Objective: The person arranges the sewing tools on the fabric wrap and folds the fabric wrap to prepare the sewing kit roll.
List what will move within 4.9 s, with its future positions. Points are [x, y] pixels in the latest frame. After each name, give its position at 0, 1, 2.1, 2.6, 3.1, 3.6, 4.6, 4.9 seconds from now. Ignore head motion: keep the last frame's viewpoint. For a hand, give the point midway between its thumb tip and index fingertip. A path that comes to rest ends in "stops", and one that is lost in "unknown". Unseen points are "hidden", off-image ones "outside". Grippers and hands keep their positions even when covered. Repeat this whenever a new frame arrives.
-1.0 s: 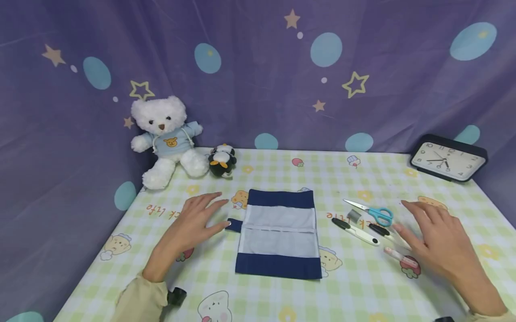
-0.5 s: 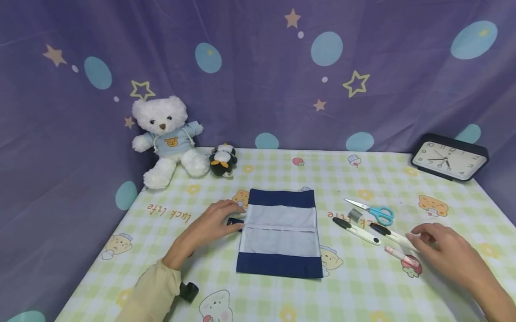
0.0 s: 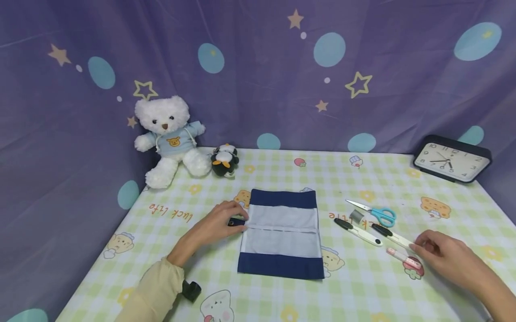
white thread snips with black cap: [396, 237] [397, 238] [400, 232] [400, 229] [400, 229] [398, 221] [360, 212] [351, 210]
right hand: [405, 245] [411, 248] [418, 233] [419, 229] [418, 225] [418, 219] [377, 207] [367, 204]

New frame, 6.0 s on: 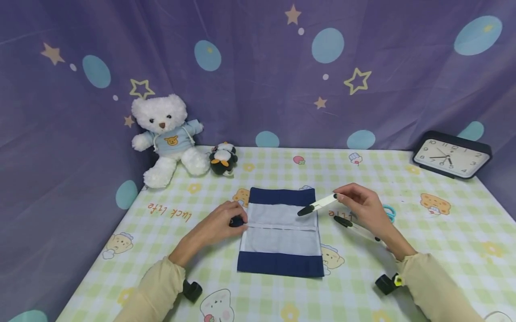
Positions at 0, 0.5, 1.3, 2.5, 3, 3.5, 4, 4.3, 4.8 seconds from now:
white thread snips with black cap: [318, 205] [305, 203] [296, 207] [286, 207] [283, 209] [281, 212] [279, 216] [278, 219] [277, 222]
right hand: [331, 194] [315, 193] [304, 193] [287, 188] [283, 189] [280, 191] [276, 195] [275, 198] [273, 200]

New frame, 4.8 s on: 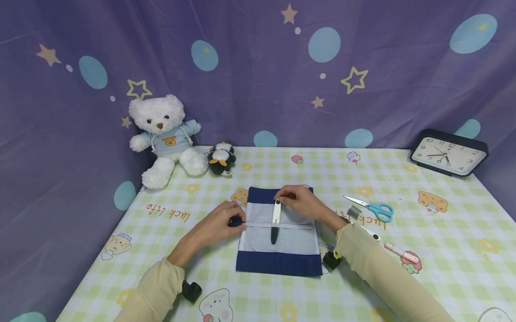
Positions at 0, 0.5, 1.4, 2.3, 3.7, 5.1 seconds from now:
right hand: [271, 200] [270, 203] [268, 209] [272, 208] [347, 208] [366, 235]

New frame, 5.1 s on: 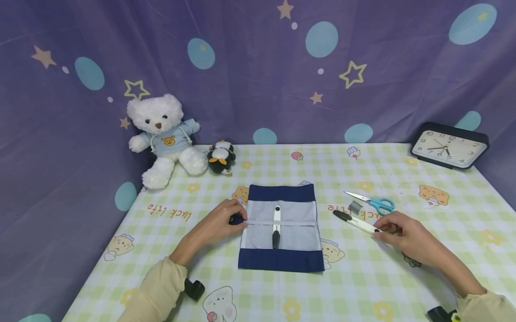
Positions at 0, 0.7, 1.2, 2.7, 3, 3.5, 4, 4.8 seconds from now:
white thread snips with black cap: [356, 222] [357, 219] [361, 216] [350, 204] [334, 200] [304, 198] [289, 198] [278, 202]
left hand: [242, 224] [241, 224] [241, 224] [254, 224] stops
right hand: [367, 230] [370, 222] [377, 215] [364, 195] [348, 191] [316, 186] [296, 186] [280, 184]

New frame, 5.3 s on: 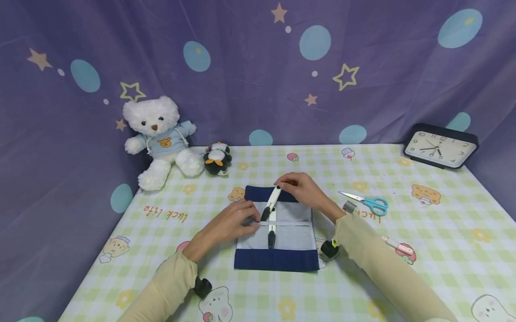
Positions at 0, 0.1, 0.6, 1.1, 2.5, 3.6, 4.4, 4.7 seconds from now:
white thread snips with black cap: [272, 202] [271, 202] [269, 201] [268, 203] [265, 211] [264, 215] stops
right hand: [271, 184] [271, 184] [269, 183] [266, 185] [261, 192] [259, 195] stops

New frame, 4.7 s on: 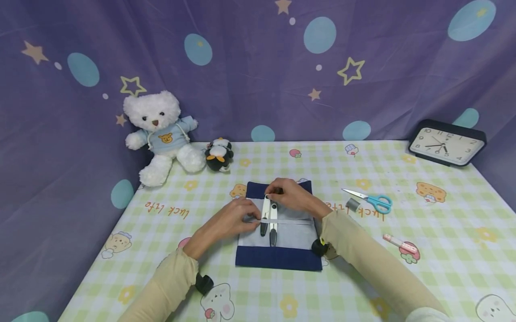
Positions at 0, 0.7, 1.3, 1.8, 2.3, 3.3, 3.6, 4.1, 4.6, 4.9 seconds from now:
white thread snips with black cap: [265, 216] [265, 216] [265, 217] [264, 220] [264, 223] stops
right hand: [261, 196] [260, 198] [261, 198] [260, 201] [260, 202] [261, 203] [260, 206] [260, 202] [284, 191] [313, 186]

